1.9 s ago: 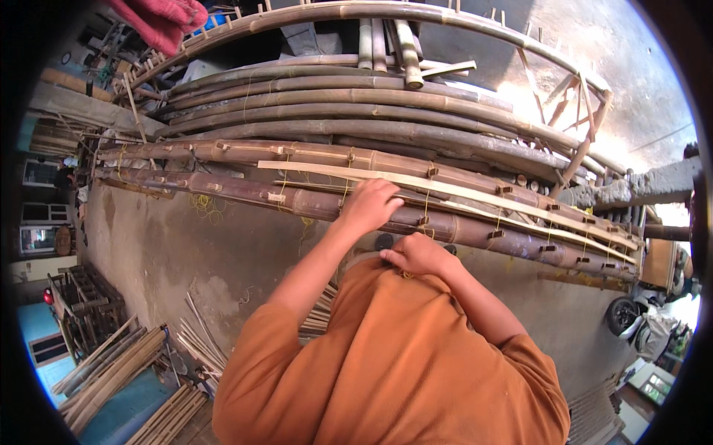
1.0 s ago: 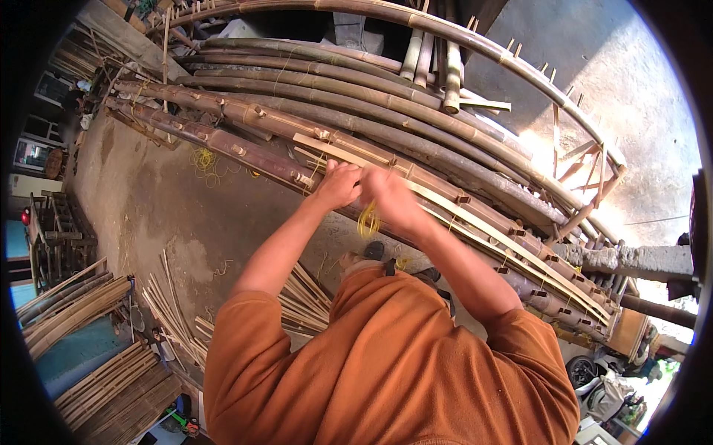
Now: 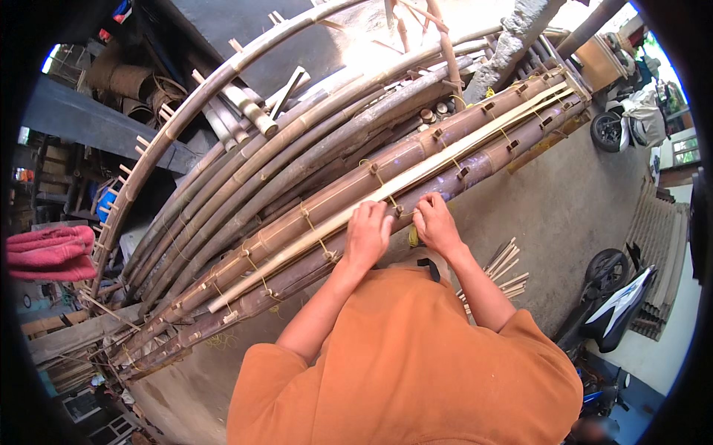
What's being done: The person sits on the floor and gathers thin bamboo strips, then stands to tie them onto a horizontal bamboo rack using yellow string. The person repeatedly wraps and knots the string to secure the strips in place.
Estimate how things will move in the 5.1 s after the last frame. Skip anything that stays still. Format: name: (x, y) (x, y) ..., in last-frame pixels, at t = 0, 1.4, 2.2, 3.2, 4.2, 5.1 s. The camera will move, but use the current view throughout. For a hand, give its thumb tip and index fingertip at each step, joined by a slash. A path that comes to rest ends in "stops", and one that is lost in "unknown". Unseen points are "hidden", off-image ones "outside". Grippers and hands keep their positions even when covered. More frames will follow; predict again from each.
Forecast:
yellow string bundle: hidden hidden hidden (528, 158) (570, 163) hidden
yellow string bundle: hidden hidden hidden (506, 87) (506, 87) (497, 60)
left hand: (388, 220)/(381, 208) (440, 169)/(435, 158) (491, 146)/(487, 137) (513, 129)/(507, 128) (519, 125)/(518, 123) (512, 65)/(512, 64)
right hand: (416, 212)/(418, 207) (466, 141)/(467, 154) (513, 153)/(517, 158) (540, 142)/(543, 139) (564, 135)/(562, 142) (542, 150)/(544, 158)

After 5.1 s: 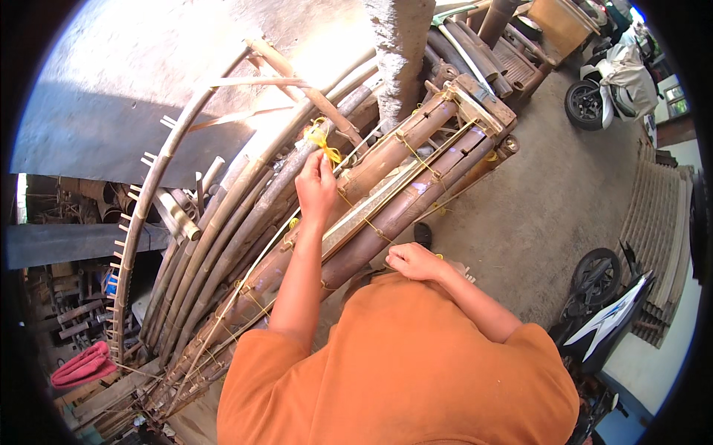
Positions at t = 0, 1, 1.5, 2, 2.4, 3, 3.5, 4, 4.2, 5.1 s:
yellow string bundle: hidden hidden hidden (464, 199) (460, 227) hidden hidden hidden hidden hidden
yellow string bundle: hidden hidden hidden hidden hidden (472, 178) (490, 180) (510, 127) (486, 94) hidden
left hand: (323, 156)/(327, 149) (242, 255)/(248, 261) (398, 176)/(391, 165) (415, 178)/(410, 176) (415, 178)/(410, 177) (461, 136)/(452, 133) (463, 132)/(456, 133) (461, 133)/(452, 135) (459, 127)/(450, 128) (457, 188)/(452, 178)
right hand: (388, 258)/(399, 262) (422, 213)/(431, 218) (443, 155)/(449, 151) (430, 153)/(442, 163) (445, 204)/(455, 207) (482, 158)/(484, 160) (488, 154)/(482, 163) (505, 104)/(494, 106) (476, 68)/(476, 82) (474, 181)/(480, 174)

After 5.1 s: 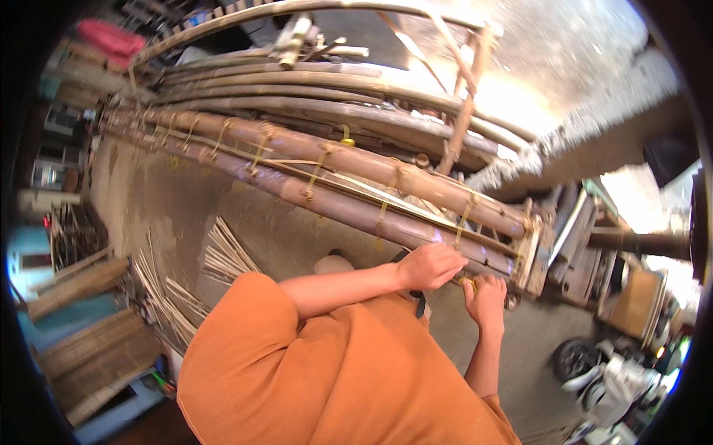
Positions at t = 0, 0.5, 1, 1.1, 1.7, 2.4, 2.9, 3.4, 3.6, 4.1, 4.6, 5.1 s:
long pale bamboo strip: hidden hidden (341, 183) (359, 186) (294, 201) (180, 194) (284, 164) (324, 173) (335, 165) (373, 193) stops
left hand: (457, 269)/(463, 261) (317, 276)/(317, 275) (318, 292)/(307, 293) (310, 285)/(305, 289) (308, 283)/(304, 287) (161, 175)/(165, 169) (213, 122)/(201, 118) (395, 193)/(405, 184) (413, 187)/(412, 184) (449, 218)/(448, 213) (453, 220)/(454, 214) (459, 218)/(451, 217)
right hand: (468, 282)/(477, 285) (298, 255)/(303, 252) (324, 187)/(327, 176) (331, 167)/(332, 157) (305, 206)/(307, 204) (271, 244)/(277, 236) (323, 177)/(327, 179) (331, 281)/(339, 277) (365, 318)/(371, 314) (428, 279)/(426, 271) (472, 182)/(455, 187) (431, 252)/(428, 263)

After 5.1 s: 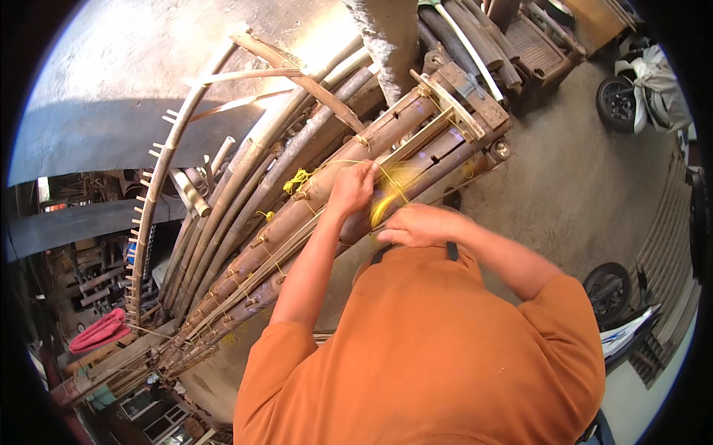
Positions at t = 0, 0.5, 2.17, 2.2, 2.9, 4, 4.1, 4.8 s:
long pale bamboo strip: (295, 239) (335, 207) hidden hidden (284, 255) (294, 238) stops
yellow string bundle: hidden hidden hidden hidden (387, 247) (291, 161) (264, 151) (331, 143)
yellow string bundle: hidden hidden hidden hidden hidden (409, 219) (424, 241) (386, 235)
yellow string bundle: (296, 181) (304, 120) hidden hidden hidden hidden hidden hidden
yellow string bundle: hidden hidden (391, 67) (384, 66) (393, 106) (393, 106) (393, 106) hidden
yellow string bundle: (387, 200) (437, 216) (426, 219) (426, 219) (426, 219) hidden hidden hidden
yellow string bundle: hidden hidden (445, 178) (443, 170) (482, 180) (482, 180) (482, 180) hidden
left hand: (376, 166)/(374, 172) (346, 116)/(340, 122) (391, 77)/(389, 85) (392, 78)/(388, 86) (328, 220)/(323, 220) (285, 155)/(289, 153) (285, 146)/(292, 143) (304, 164)/(299, 161)
right hand: (379, 219)/(394, 224) (389, 231)/(404, 234) (465, 182)/(474, 189) (467, 176)/(474, 186) (356, 214)/(342, 216) (417, 233)/(408, 233) (439, 239)/(430, 239) (318, 287)/(311, 288)

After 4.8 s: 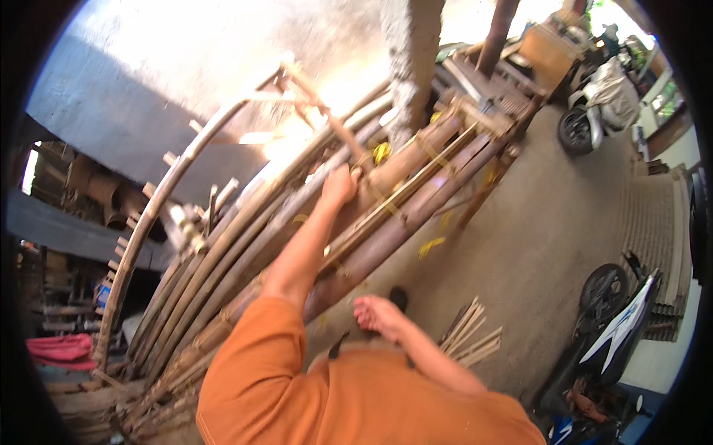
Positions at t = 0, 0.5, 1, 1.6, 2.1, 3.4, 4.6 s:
long pale bamboo strip: (340, 245) (291, 298) (344, 250) (317, 266) (286, 290) (255, 324) (218, 351)
yellow string bundle: hidden hidden hidden hidden hidden (294, 350) (227, 285)
yellow string bundle: hidden (252, 232) (297, 206) (337, 183) hidden hidden hidden
yellow string bundle: (312, 223) (312, 223) (346, 236) (392, 253) (353, 307) hidden hidden
left hand: (355, 171)/(346, 171) (333, 266)/(327, 262) (332, 256)/(333, 254) (284, 220)/(283, 223) (281, 303)/(278, 295) (244, 331)/(244, 328) (197, 319)/(197, 313)
right hand: (366, 300)/(356, 304) (291, 245)/(289, 255) (341, 311)/(353, 315) (386, 273)/(369, 278) (252, 303)/(252, 309) (251, 341)/(247, 346) (242, 385)/(243, 378)

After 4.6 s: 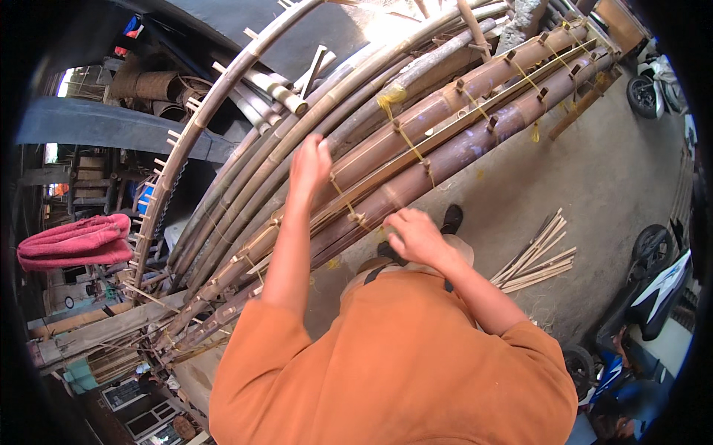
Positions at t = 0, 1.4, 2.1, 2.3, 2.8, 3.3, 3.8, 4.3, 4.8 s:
long pale bamboo strip: (396, 164) (396, 164) (355, 196) (361, 188) (369, 179) (382, 170) stops
yellow string bundle: hidden hidden (336, 283) (275, 251) (203, 227) (267, 189) (248, 236) hidden hidden
yellow string bundle: hidden (337, 148) (280, 200) (280, 200) hidden hidden hidden hidden hidden
yellow string bundle: hidden hidden hidden hidden hidden hidden (298, 297) (183, 250) (221, 207)
yellow string bundle: hidden hidden hidden hidden (241, 293) (306, 305) hidden hidden hidden
yellow string bundle: hidden hidden hidden hidden hidden hidden hidden (216, 319) (277, 321)
left hand: (332, 145)/(325, 142) (322, 150)/(326, 151) (303, 243)/(298, 240) (297, 241)/(291, 239) (295, 239)/(301, 236) (272, 186)/(270, 186) (267, 275)/(268, 269) (262, 266)/(268, 263) (234, 218)/(238, 216)
right hand: (390, 239)/(390, 229) (357, 255)/(371, 259) (317, 257)/(305, 260) (275, 264)/(273, 265) (256, 251)/(270, 258) (299, 293)/(312, 293) (270, 279)/(265, 285) (223, 277)/(239, 282) (271, 321)/(285, 321)

